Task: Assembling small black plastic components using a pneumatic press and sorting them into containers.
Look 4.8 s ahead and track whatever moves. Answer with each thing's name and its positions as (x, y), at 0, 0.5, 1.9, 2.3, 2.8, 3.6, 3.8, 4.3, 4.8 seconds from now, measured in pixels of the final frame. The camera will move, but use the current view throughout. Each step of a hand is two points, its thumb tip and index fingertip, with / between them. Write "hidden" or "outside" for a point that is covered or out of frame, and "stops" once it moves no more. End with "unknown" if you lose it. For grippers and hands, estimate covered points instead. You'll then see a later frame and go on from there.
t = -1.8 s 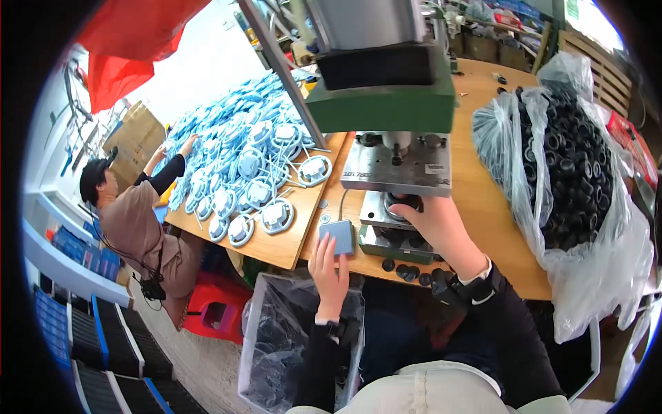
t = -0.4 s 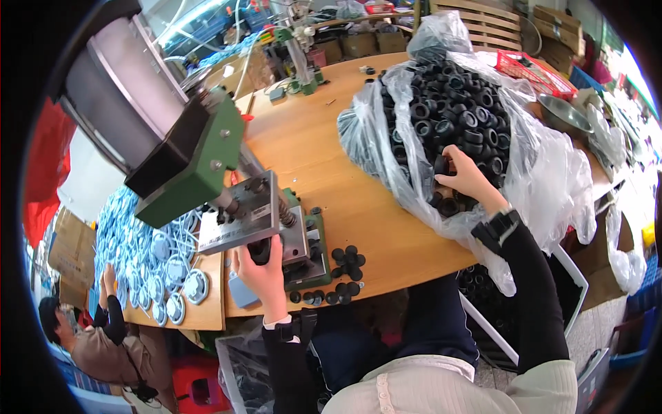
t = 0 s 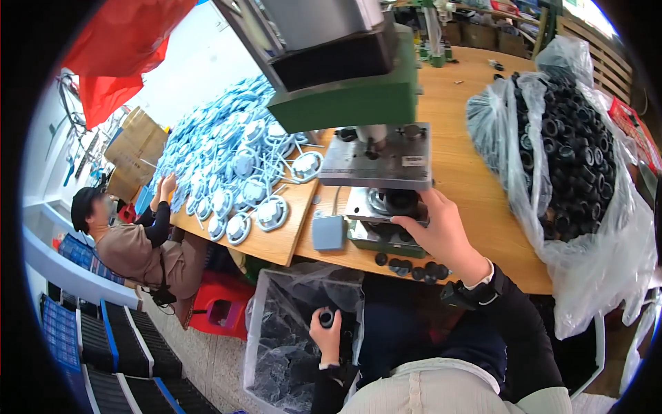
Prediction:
black plastic cap: (402, 203) (386, 197) (366, 196) (321, 300) (316, 317) hidden hidden hidden hidden
black plastic cap: hidden hidden (551, 209) (476, 223) (396, 196) (359, 199) (359, 199) (359, 199) (369, 194)
black plastic cap: hidden hidden hidden hidden hidden (546, 226) (539, 228) (550, 215) (478, 209)
left hand: (338, 314)/(325, 310) (331, 266)/(320, 254) (383, 186)/(368, 178) (331, 295)/(321, 291) (323, 312)/(315, 309) (327, 231)/(323, 216) (329, 228)/(325, 215) (358, 222)/(335, 200) (390, 189)/(372, 179)
right hand: (398, 220)/(408, 184) (384, 207)/(388, 184) (548, 218)/(560, 200) (474, 245)/(474, 197) (387, 206)/(393, 180) (551, 225)/(554, 213) (543, 240)/(547, 221) (552, 231)/(562, 207) (479, 234)/(493, 190)

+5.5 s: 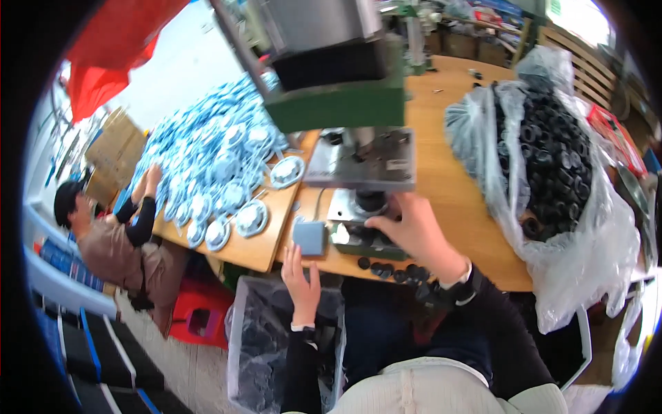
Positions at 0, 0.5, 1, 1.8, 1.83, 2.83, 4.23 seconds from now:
black plastic cap: (370, 201) (341, 212) (339, 207) hidden hidden hidden hidden
black plastic cap: (532, 227) (522, 226) (499, 215) (364, 203) (364, 204) (344, 200) hidden
black plastic cap: hidden hidden hidden hidden hidden (523, 217) (336, 207)
left hand: (312, 266)/(300, 249) (311, 240)/(305, 223) (362, 194)/(343, 185) (313, 265)/(294, 250) (314, 254)/(300, 238) (365, 189)/(349, 183) (302, 234)/(295, 220)
right hand: (375, 221)/(383, 186) (519, 236)/(527, 224) (488, 232)/(499, 197) (371, 221)/(380, 190) (376, 227)/(388, 189) (539, 222)/(532, 187) (524, 209)/(532, 199)

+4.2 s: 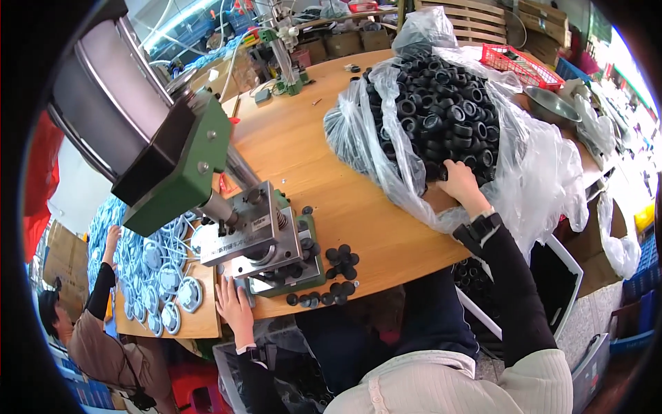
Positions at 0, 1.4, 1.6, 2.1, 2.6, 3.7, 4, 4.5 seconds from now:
black plastic cap: (439, 173) (271, 239) (265, 237) (265, 237) (262, 217) (301, 391) hidden hidden
black plastic cap: hidden hidden hidden hidden hidden (302, 232) (287, 236) (259, 251)
left hand: (238, 289)/(228, 278) (259, 333)/(244, 327) (242, 288)/(234, 275) (260, 272)/(238, 254) (270, 218)/(257, 217) (304, 388)/(300, 397) (260, 343)/(255, 338) (241, 289)/(236, 277)
right hand: (438, 180)/(443, 166) (267, 254)/(264, 230) (304, 249)/(301, 212) (485, 158)/(489, 143) (494, 138)/(497, 126) (273, 261)/(268, 233) (261, 259)/(260, 235) (425, 168)/(431, 150)

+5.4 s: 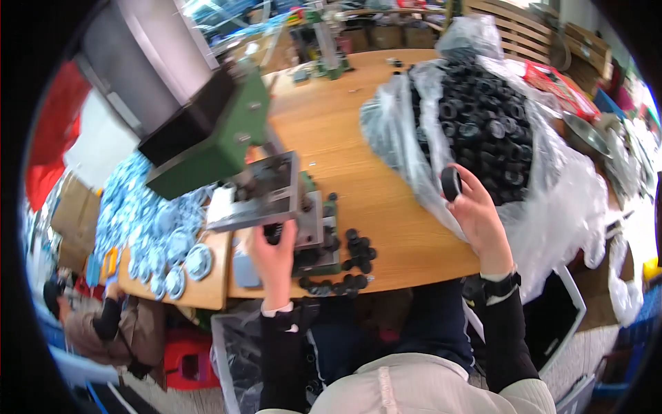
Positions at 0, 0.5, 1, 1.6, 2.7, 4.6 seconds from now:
black plastic cap: (273, 232) (268, 367) hidden hidden hidden hidden
black plastic cap: (451, 183) (314, 231) (297, 222) (278, 238) (267, 359) hidden
black plastic cap: hidden hidden hidden (475, 192) (304, 230) (287, 229)
large clear plastic bag: (522, 210) (522, 210) (522, 210) (522, 210) (522, 210) (516, 245)
left hand: (286, 222)/(270, 216) (276, 360)/(260, 362) (261, 277)/(252, 265) (265, 267)/(246, 251) (273, 352)/(261, 353) (420, 288)/(424, 264)
right hand: (457, 192)/(449, 166) (305, 251)/(307, 215) (287, 242)/(286, 213) (473, 202)/(479, 185) (310, 239)/(310, 207) (561, 269)/(572, 270)

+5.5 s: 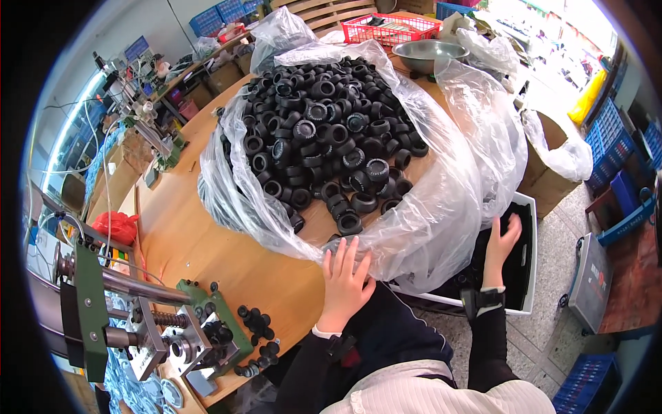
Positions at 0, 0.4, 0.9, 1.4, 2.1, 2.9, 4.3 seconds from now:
black plastic cap: hidden hidden hidden hidden (219, 320) (185, 341) (184, 352)
large clear plastic bag: (414, 228) (431, 223) (410, 230) (402, 221) stops
left hand: (368, 278)/(369, 256) (377, 278)/(384, 250) (378, 292)/(379, 269) (307, 378)/(300, 369) (180, 330)/(168, 331) (271, 411)/outside (189, 339)/(177, 343)
right hand: (489, 217)/(507, 214) (485, 224)/(488, 228) (475, 217)/(492, 203) (366, 200)/(372, 188) (231, 339)/(212, 304) (190, 346)/(179, 332) (282, 280)/(259, 264)

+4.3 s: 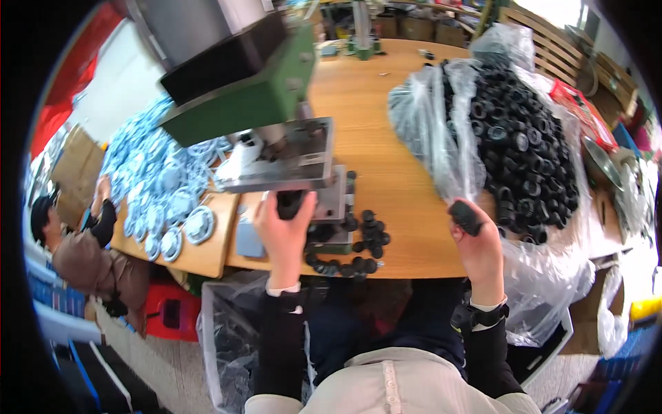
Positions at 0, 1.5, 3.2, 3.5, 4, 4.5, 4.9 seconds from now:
black plastic cap: (465, 217) (293, 215) hidden hidden hidden hidden hidden
black plastic cap: hidden (511, 219) (338, 199) (321, 195) (290, 211) (249, 204) (261, 248)
black plastic cap: hidden hidden hidden hidden hidden (493, 210) (412, 206)
left hand: (310, 197)/(288, 190) (262, 237)/(257, 222) (269, 292)/(257, 285) (268, 235)/(259, 221) (260, 242)/(248, 224) (270, 184)/(258, 183) (273, 245)/(253, 232)
right hand: (481, 226)/(461, 199) (509, 214)/(523, 205) (322, 215)/(328, 181) (301, 205)/(303, 183) (474, 220)/(485, 210) (495, 212)/(513, 212) (411, 221)/(423, 191)

